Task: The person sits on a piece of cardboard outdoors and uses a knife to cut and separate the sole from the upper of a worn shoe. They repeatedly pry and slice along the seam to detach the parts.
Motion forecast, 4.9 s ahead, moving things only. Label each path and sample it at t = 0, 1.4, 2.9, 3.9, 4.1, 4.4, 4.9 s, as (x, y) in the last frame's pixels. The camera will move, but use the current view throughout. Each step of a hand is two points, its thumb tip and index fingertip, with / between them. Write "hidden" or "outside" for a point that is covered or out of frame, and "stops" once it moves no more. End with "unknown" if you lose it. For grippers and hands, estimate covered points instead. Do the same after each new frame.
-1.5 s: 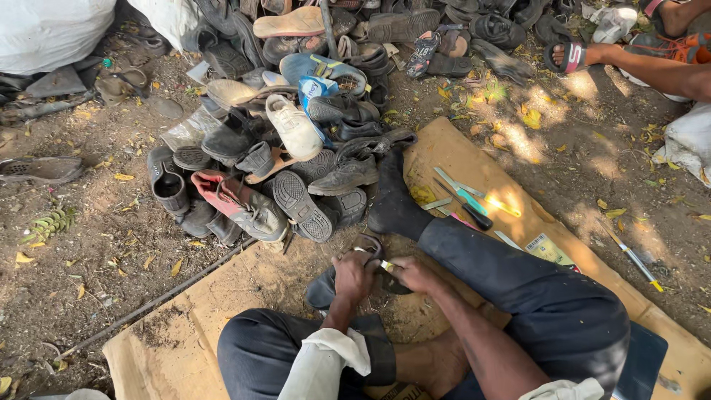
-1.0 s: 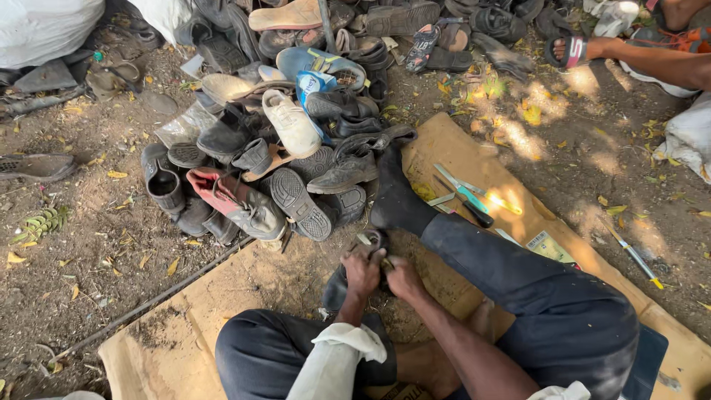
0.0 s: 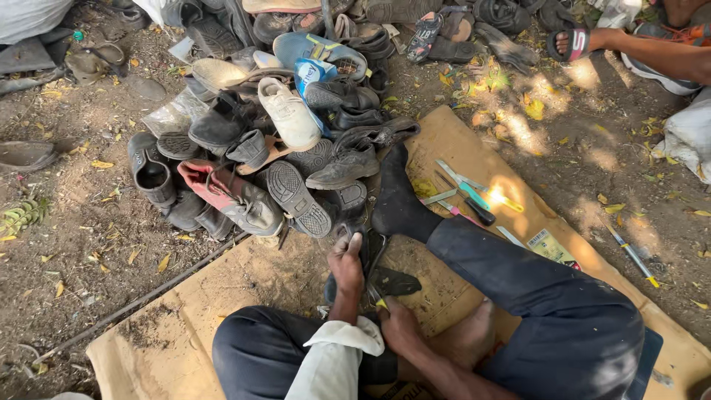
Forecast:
yellow-handled knife: (379, 300) (392, 298) (388, 310) (353, 240) (365, 255) (379, 278) (407, 321)
worn black shoe upper: (350, 264) (366, 257) (361, 261) (340, 265) (343, 271) (340, 274) (317, 293)
dark shoe sole: hidden hidden (385, 261) (369, 250) (377, 250) (372, 246) (382, 267)
left hand: (358, 238)/(361, 241) (370, 254)/(369, 239) (345, 244)/(350, 246) (355, 251)/(350, 250) (356, 255)/(351, 254) (355, 257)/(351, 262) (292, 266)/(294, 271)
right hand: (383, 309)/(384, 309) (395, 310)/(396, 315) (383, 318)/(386, 303) (376, 257)/(362, 240) (387, 276)/(373, 254) (382, 277)/(370, 262) (420, 333)/(400, 309)

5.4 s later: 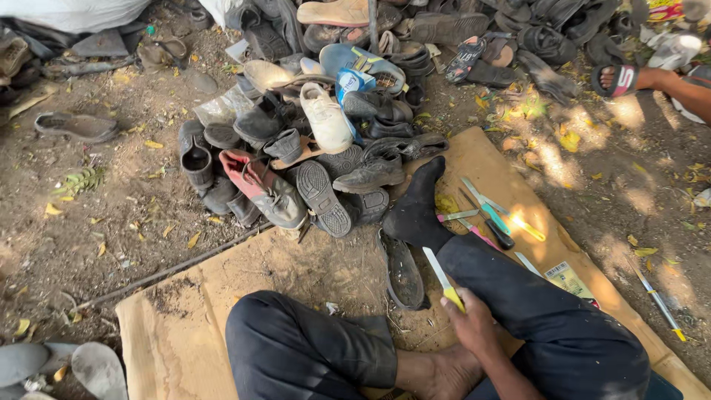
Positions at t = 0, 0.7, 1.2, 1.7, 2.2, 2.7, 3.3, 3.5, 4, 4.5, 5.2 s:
yellow-handled knife: (442, 279) (447, 266) (434, 267) (433, 260) (441, 266) (430, 263) (404, 260) (408, 269) (411, 277) (403, 278) (392, 274)
black shoe with grey treaded sole: (322, 198) (322, 198) (322, 198) (326, 226) (377, 271) (385, 249) (388, 248) stops
left hand: (280, 306)/(279, 314) (389, 268)/(390, 279) (232, 176)/(226, 165) (318, 243)/(308, 222) (377, 305)/(359, 264) (399, 275)/(389, 250) (399, 271)/(386, 256) (398, 270)/(385, 257) (397, 267)/(384, 254) (391, 261)/(384, 248) (388, 258)/(374, 238)
right hand: (443, 299)/(447, 293) (443, 287)/(448, 282) (434, 284)/(437, 281) (433, 281)/(437, 275) (439, 284)/(439, 280) (439, 288)/(433, 288) (411, 284)/(417, 278) (415, 291)/(420, 285) (412, 289)/(416, 288) (405, 286)/(403, 294) (390, 288)/(391, 291)

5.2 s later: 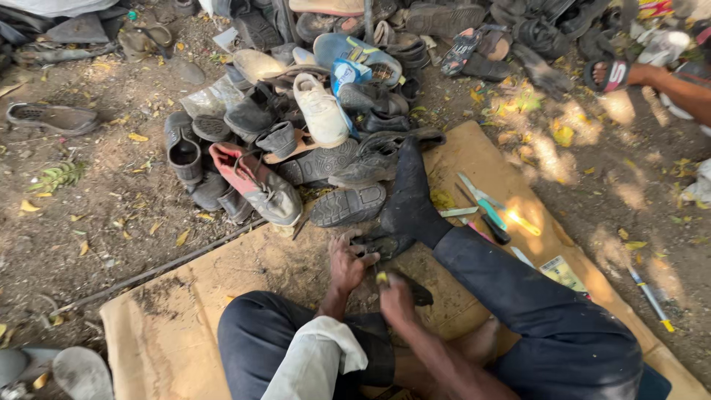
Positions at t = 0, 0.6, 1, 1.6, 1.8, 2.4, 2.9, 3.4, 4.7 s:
yellow-handled knife: (380, 274) (368, 299) (372, 302) (405, 284) (400, 290) (404, 316) (410, 296) hidden (421, 277)
black shoe with grey treaded sole: (378, 246) (378, 248) (380, 253) (390, 246) (387, 247) (398, 256) (406, 253) (412, 246) (386, 273)
left hand: (376, 259)/(361, 239) (371, 256)/(361, 238) (359, 278)/(363, 276) (401, 272)/(397, 267) (399, 267)/(393, 268) (408, 265)/(404, 267) (414, 256)/(412, 256) (419, 244)/(416, 241) (418, 266)/(417, 266)
right hand: (379, 288)/(380, 291) (376, 318)/(369, 311) (375, 315)/(373, 324) (407, 291)/(405, 294) (405, 302)/(404, 293) (401, 320)/(406, 318) (403, 304)/(407, 305) (400, 283)/(404, 283) (420, 281)/(424, 280)

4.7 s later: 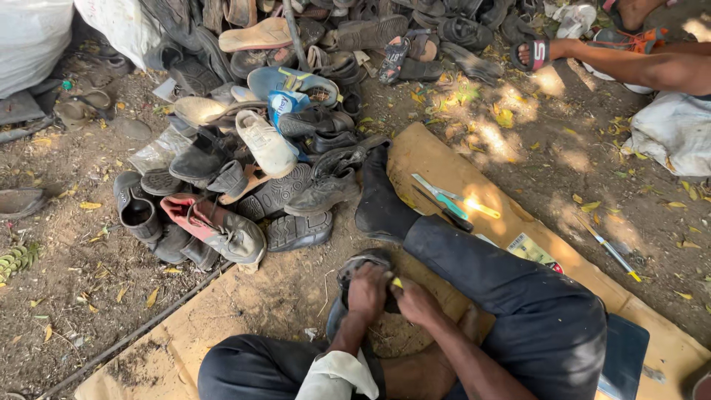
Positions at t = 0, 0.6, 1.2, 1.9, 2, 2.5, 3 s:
yellow-handled knife: (396, 281) (378, 288) (374, 294) (376, 324) (378, 325) (367, 310) (376, 304)
black shoe with grey treaded sole: (358, 287) (345, 285) (342, 286) (343, 285) (345, 284) (343, 287) (342, 281)
left hand: (388, 272)/(388, 272) (361, 262)/(357, 262) (357, 262)/(351, 270) (347, 261)/(348, 267) (353, 267)/(348, 268) (354, 311)/(348, 304) (357, 295)/(351, 291)
right hand: (395, 285)/(400, 284) (376, 294)/(380, 297) (376, 304)/(381, 306) (382, 338)/(385, 337) (383, 339)/(386, 340) (376, 315)/(380, 319) (378, 316)/(385, 324)

